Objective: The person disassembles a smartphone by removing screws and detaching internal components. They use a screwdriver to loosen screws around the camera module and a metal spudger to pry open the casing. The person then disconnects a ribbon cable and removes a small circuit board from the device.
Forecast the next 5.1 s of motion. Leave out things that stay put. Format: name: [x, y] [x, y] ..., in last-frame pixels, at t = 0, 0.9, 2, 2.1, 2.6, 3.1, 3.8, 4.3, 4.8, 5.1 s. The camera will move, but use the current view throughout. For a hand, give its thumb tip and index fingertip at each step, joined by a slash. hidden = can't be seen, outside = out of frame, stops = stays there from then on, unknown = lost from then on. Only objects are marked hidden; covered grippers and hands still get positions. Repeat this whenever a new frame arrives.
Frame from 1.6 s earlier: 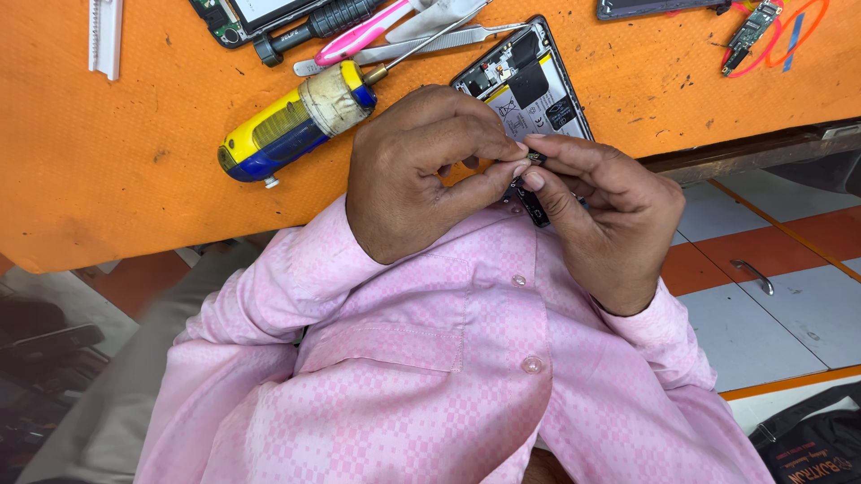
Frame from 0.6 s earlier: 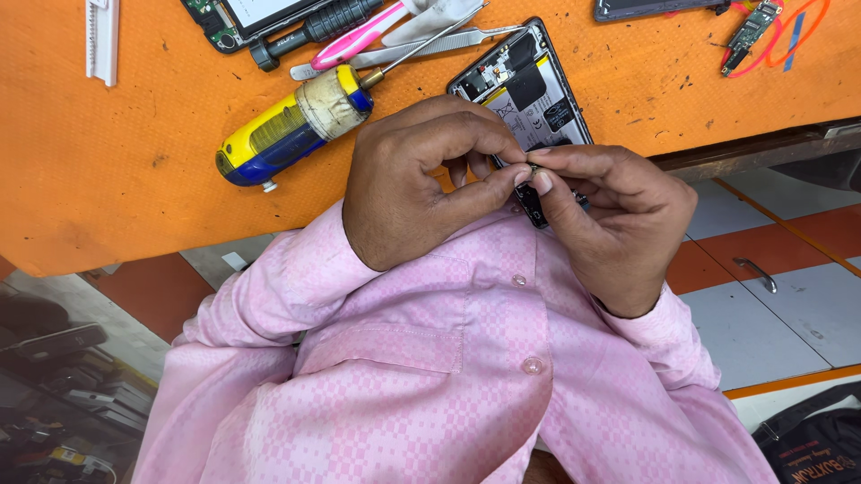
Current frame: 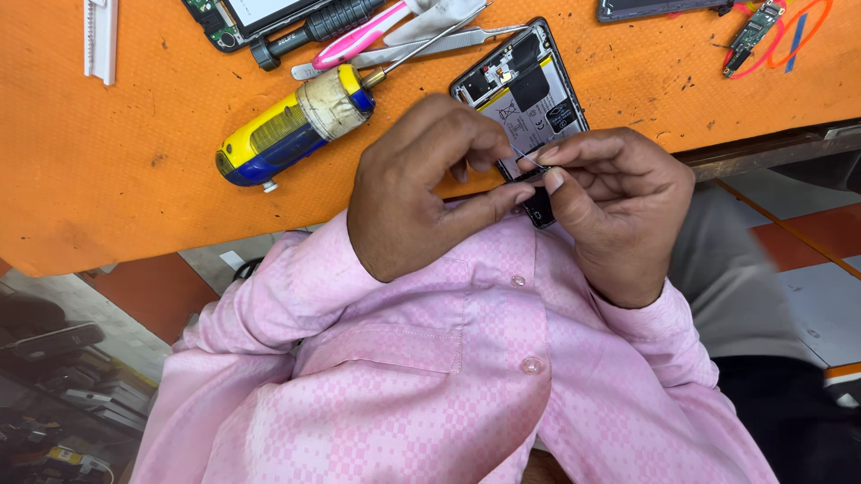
small flat black and silver phone module: [527, 173] [519, 178] [515, 161] [517, 159] [521, 173] [524, 153] [522, 90] [515, 93] stops
left hand: [524, 195]/[499, 152] [509, 199]/[511, 178] [503, 176]/[496, 153] [504, 179]/[500, 153] [510, 191]/[503, 164] [501, 179]/[507, 149] [486, 94]/[486, 78] [482, 92]/[494, 71] [481, 100]/[497, 75] [473, 110]/[503, 69]
right hand: [552, 169]/[555, 158] [546, 180]/[550, 163] [547, 170]/[548, 129] [550, 166]/[544, 129] [543, 172]/[540, 157] [568, 153]/[553, 115] [547, 112]/[581, 25] [548, 100]/[548, 66] [551, 102]/[549, 82] [550, 99]/[549, 82]

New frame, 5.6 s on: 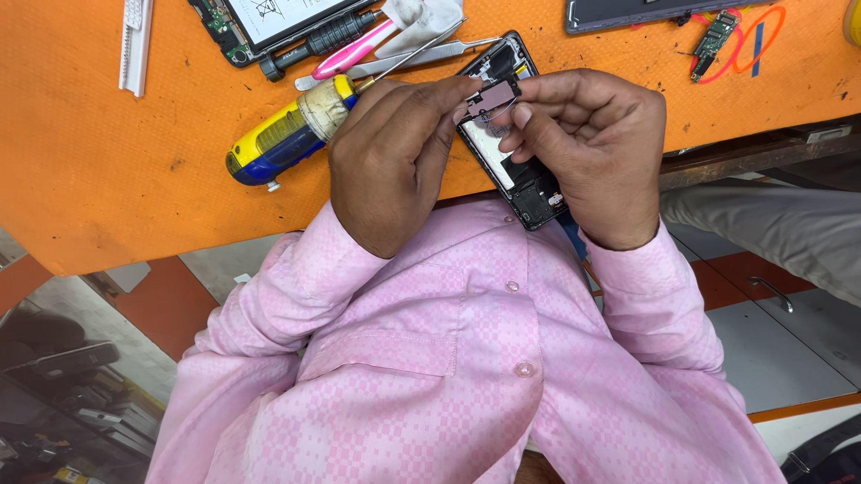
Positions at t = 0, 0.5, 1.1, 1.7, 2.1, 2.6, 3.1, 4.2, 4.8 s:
small flat black and silver phone module: [488, 100] [490, 106] [492, 110] [492, 113] [495, 116] [497, 115] [494, 111] stops
left hand: [450, 112]/[468, 82] [454, 114]/[468, 86] [457, 120]/[472, 92] [459, 123]/[471, 98] [455, 138]/[475, 101] [461, 137]/[475, 99] [460, 126]/[472, 99] stops
right hand: [524, 109]/[518, 90] [523, 108]/[519, 97] [525, 109]/[522, 102] [526, 112]/[522, 104] [526, 116]/[529, 111] [528, 114]/[532, 107] [526, 115]/[527, 100] [523, 115]/[523, 105] [522, 107]/[523, 94]

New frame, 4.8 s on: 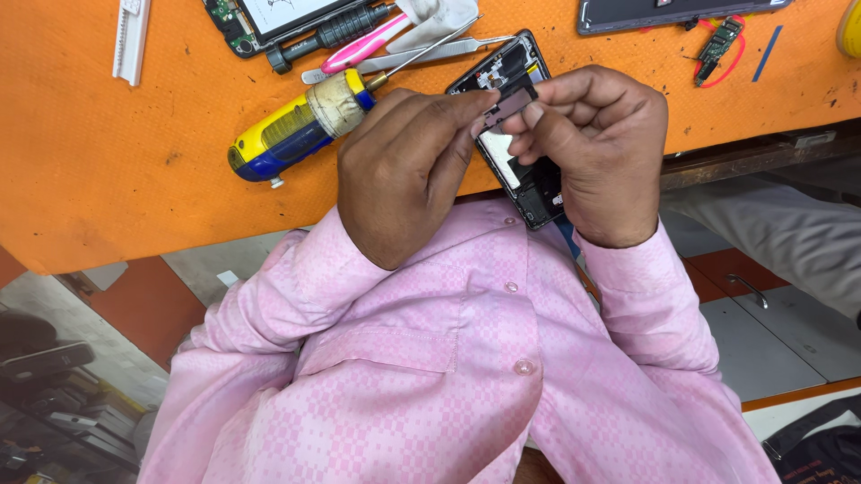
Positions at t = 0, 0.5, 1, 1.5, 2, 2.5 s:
opened smartphone with exposed battery: [526, 132] [526, 132] [526, 132] [523, 128] [548, 104] [546, 107]
left hand: [474, 125]/[486, 97] [473, 109]/[503, 70] [476, 164]/[495, 144] [452, 132]/[466, 94] [457, 118]/[473, 81] [455, 115]/[456, 75]
right hand: [532, 107]/[534, 95] [591, 111]/[600, 87] [617, 126]/[632, 109] [493, 181]/[561, 95] [529, 168]/[594, 75] [489, 218]/[541, 118]

